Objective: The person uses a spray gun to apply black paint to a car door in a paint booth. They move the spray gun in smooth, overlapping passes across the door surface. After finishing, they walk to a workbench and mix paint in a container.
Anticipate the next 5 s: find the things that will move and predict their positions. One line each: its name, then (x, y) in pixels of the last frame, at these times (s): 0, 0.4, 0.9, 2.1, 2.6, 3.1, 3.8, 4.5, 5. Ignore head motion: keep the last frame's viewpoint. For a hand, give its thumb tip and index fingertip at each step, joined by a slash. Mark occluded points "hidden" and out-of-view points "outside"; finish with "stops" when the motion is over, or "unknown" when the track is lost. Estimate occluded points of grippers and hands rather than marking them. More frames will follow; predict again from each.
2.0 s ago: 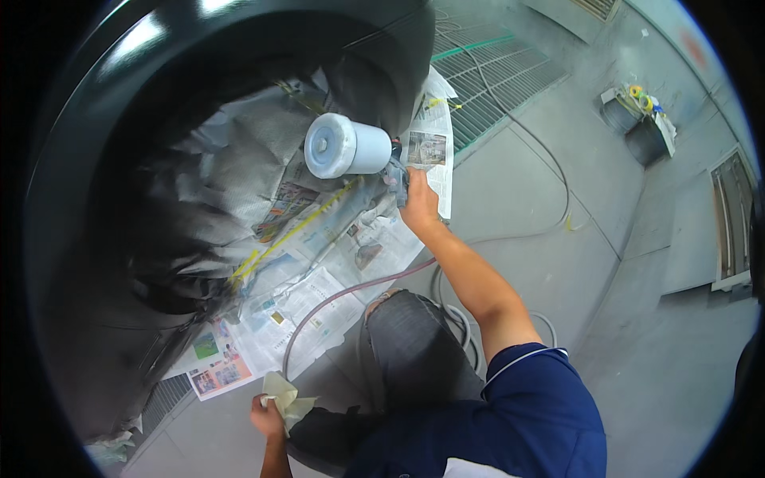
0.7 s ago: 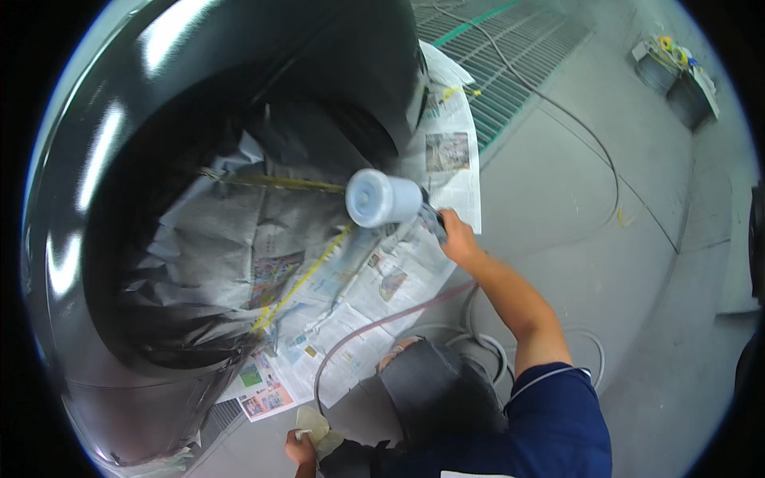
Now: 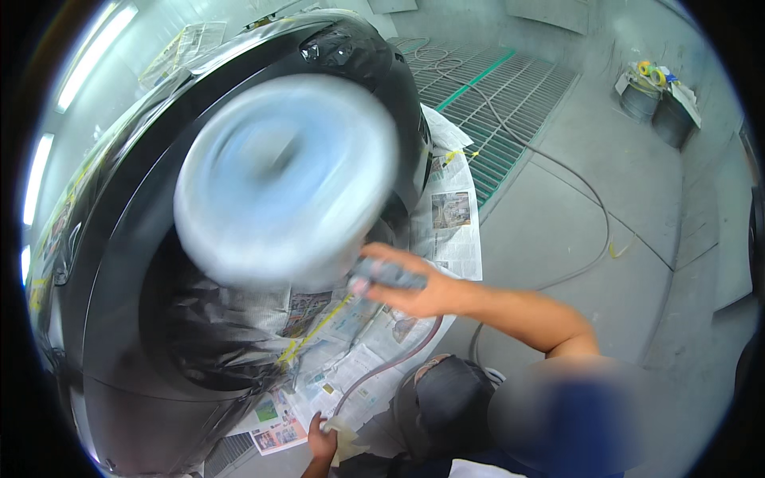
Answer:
paint spray gun with white cup: (317, 215) (458, 56) (408, 51) (382, 30) (419, 2) (414, 1) (383, 40) (449, 45) (298, 98)
pink air hose: (388, 364) (446, 324) (419, 360) (618, 360) (487, 339) (515, 304) (614, 345) (603, 289) (640, 428)
pale yellow cloth: (343, 440) (381, 439) (338, 472) outside outside outside outside outside outside
left hand: (334, 429)/(320, 413) (393, 432)/(402, 416) outside/(339, 456) unknown
right hand: (359, 289)/(357, 261) (448, 110)/(447, 109) (412, 112)/(415, 126) (401, 23)/(400, 40) (410, 8)/(407, 23) (403, 9)/(402, 19) (412, 40)/(406, 58) (467, 65)/(474, 77) (354, 85)/(345, 130)

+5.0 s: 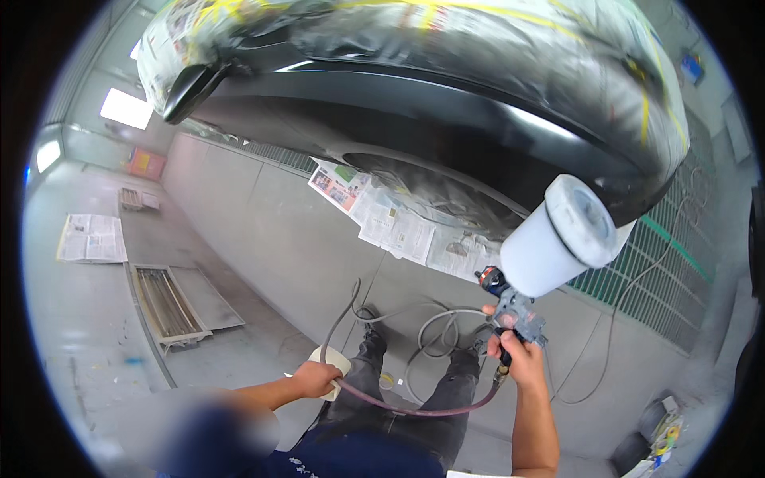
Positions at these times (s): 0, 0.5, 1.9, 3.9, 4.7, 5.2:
paint spray gun with white cup: (528, 272) (349, 108) (181, 15) (181, 112) (193, 64) (176, 33)
pink air hose: (418, 412) (337, 355) (206, 123) (222, 232) (228, 208) (214, 177)
pale yellow cloth: (331, 364) (258, 344) (167, 207) (168, 259) (170, 235) (174, 218)
left hand: (332, 386)/(339, 378) (251, 341)/(258, 334) (170, 205)/(178, 193) (175, 249)/(181, 245) (174, 232)/(183, 227) (175, 216)/(185, 207)
right hand: (507, 327)/(502, 312) (321, 212)/(345, 194) (180, 22)/(193, 23) (175, 146)/(188, 138) (189, 88)/(204, 84) (168, 45)/(189, 43)

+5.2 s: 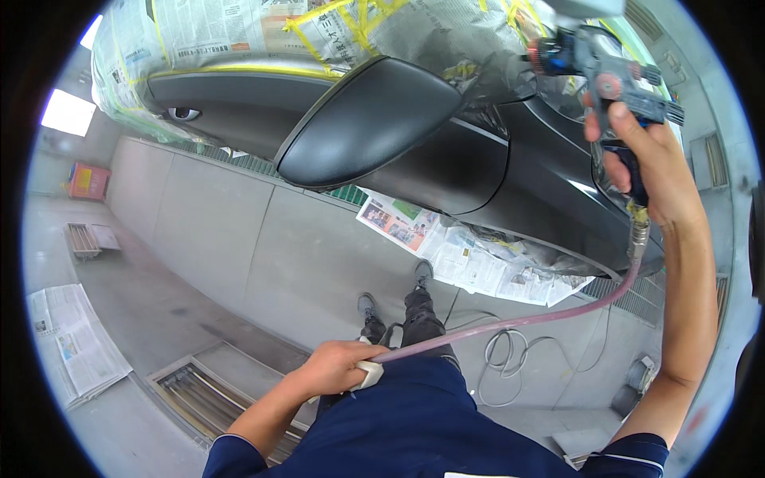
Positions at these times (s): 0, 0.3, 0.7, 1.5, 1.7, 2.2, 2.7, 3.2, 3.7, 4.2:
paint spray gun with white cup: (604, 72) (575, 41) outside (650, 54) (591, 8) outside outside outside outside outside
pink air hose: (514, 323) (527, 308) (537, 291) (543, 313) (538, 292) (481, 296) (460, 315) (463, 308) (488, 289) (505, 290)
pale yellow cloth: (367, 374) (364, 371) (377, 368) (355, 362) (362, 368) (370, 384) (384, 376) (395, 367) (390, 375) (390, 376)
left hand: (366, 369)/(385, 352) (370, 363)/(389, 343) (378, 368)/(399, 349) (365, 355)/(387, 337) (379, 351)/(392, 332) (369, 370)/(385, 347) (386, 365)/(401, 339) (397, 357)/(412, 329) (394, 362)/(408, 337) (399, 360)/(412, 338)
right hand: (608, 100)/(584, 107) (578, 61)/(559, 78) outside/(491, 6) (640, 40)/(610, 56) (593, 10)/(568, 34) outside/(515, 18) outside/(493, 3) (528, 9)/(504, 14) (526, 17)/(513, 25) (545, 38)/(543, 55)

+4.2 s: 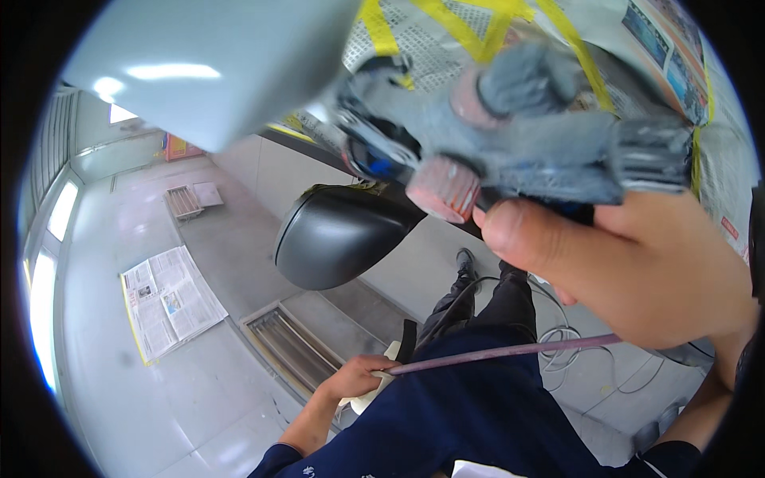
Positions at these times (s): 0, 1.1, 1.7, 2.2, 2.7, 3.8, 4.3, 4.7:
paint spray gun with white cup: (394, 119) (496, 267) (514, 327) (441, 318) (381, 343) (374, 353) (598, 394) (539, 353)
pink air hose: (502, 351) (505, 371) (438, 357) (393, 345) (402, 347) (395, 353) (434, 353) (424, 326)
pale yellow cloth: (373, 390) (370, 386) (329, 366) (314, 363) (319, 364) (322, 353) (336, 360) (332, 358)
left hand: (385, 380)/(402, 368) (386, 378)/(399, 366) (345, 358)/(354, 349) (322, 354)/(328, 346) (329, 355)/(335, 347) (328, 347)/(337, 340) (349, 350)/(359, 340) (341, 347)/(350, 338)
right hand: (500, 234)/(510, 241) (550, 361)/(535, 346) (494, 374)/(489, 360) (425, 355)/(426, 341) (389, 378)/(397, 363) (376, 390)/(378, 372) (535, 385)/(531, 372) (482, 368)/(493, 348)

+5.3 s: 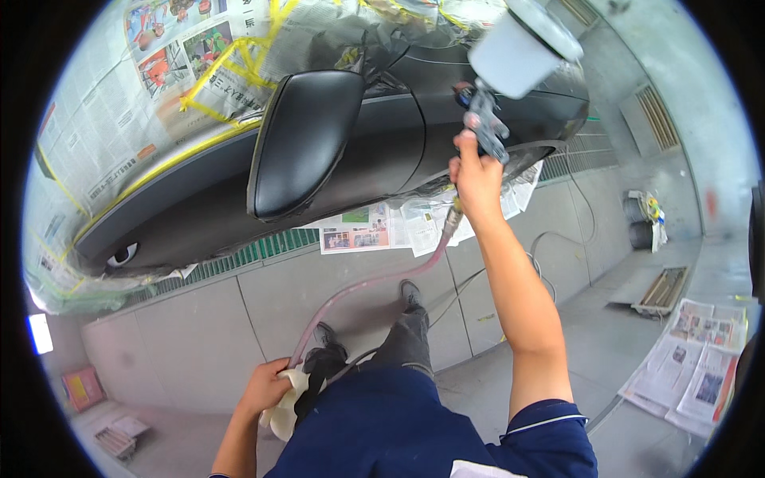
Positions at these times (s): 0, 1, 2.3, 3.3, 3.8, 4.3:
paint spray gun with white cup: (496, 81) outside (526, 53) (442, 199) (410, 216) (418, 212)
pink air hose: (365, 282) (487, 247) (466, 303) (364, 332) (341, 295) (346, 288)
pale yellow cloth: (286, 403) (367, 402) (333, 390) (280, 352) (281, 314) (296, 321)
left hand: (295, 378)/(299, 363) (377, 393)/(384, 373) (336, 382)/(345, 363) (284, 343)/(294, 334) (286, 307)/(291, 299) (299, 313)/(304, 300)
right hand: (466, 129)/(462, 121) (453, 2)/(465, 16) (529, 102)/(510, 105) (425, 239)/(420, 235) (392, 239)/(390, 240) (399, 231)/(396, 234)

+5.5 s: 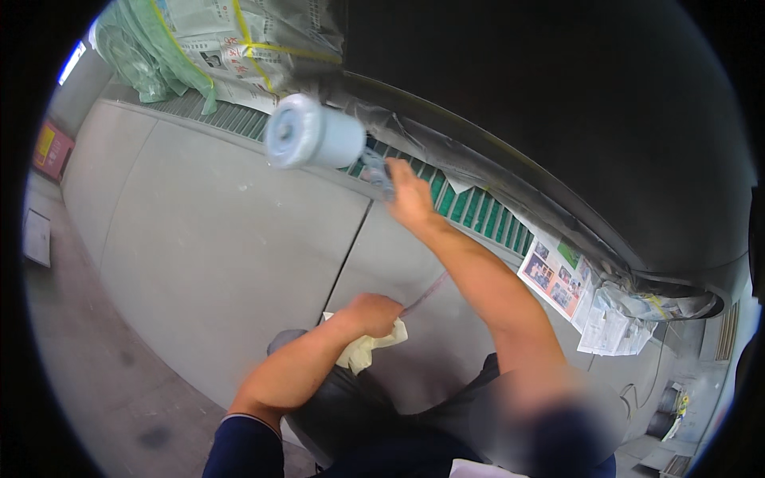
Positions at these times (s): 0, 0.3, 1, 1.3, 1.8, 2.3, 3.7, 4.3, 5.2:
paint spray gun with white cup: (335, 141) (292, 143) (608, 280) (652, 314) (595, 247) (296, 69) (672, 295) (415, 84) (652, 257)
pink air hose: (428, 293) (417, 297) (489, 362) (545, 335) (437, 303) (261, 279) (589, 339) (340, 288) (517, 333)
pale yellow cloth: (365, 344) (363, 351) (374, 354) (457, 356) (308, 314) (172, 353) (509, 373) (231, 360) (399, 325)
left hand: (387, 326)/(394, 319) (385, 332)/(390, 322) (398, 360)/(402, 351) (462, 342)/(478, 327) (293, 252)/(303, 222) (153, 308)/(156, 282) (517, 358)/(536, 329) (229, 331)/(237, 296) (416, 301)/(443, 276)
right hand: (389, 196)/(388, 162) (355, 181)/(349, 146) (583, 301)/(582, 300) (624, 316)/(621, 315) (560, 273)/(549, 273) (313, 134)/(322, 131) (645, 304)/(633, 307) (409, 150)/(418, 145) (615, 279)/(604, 281)

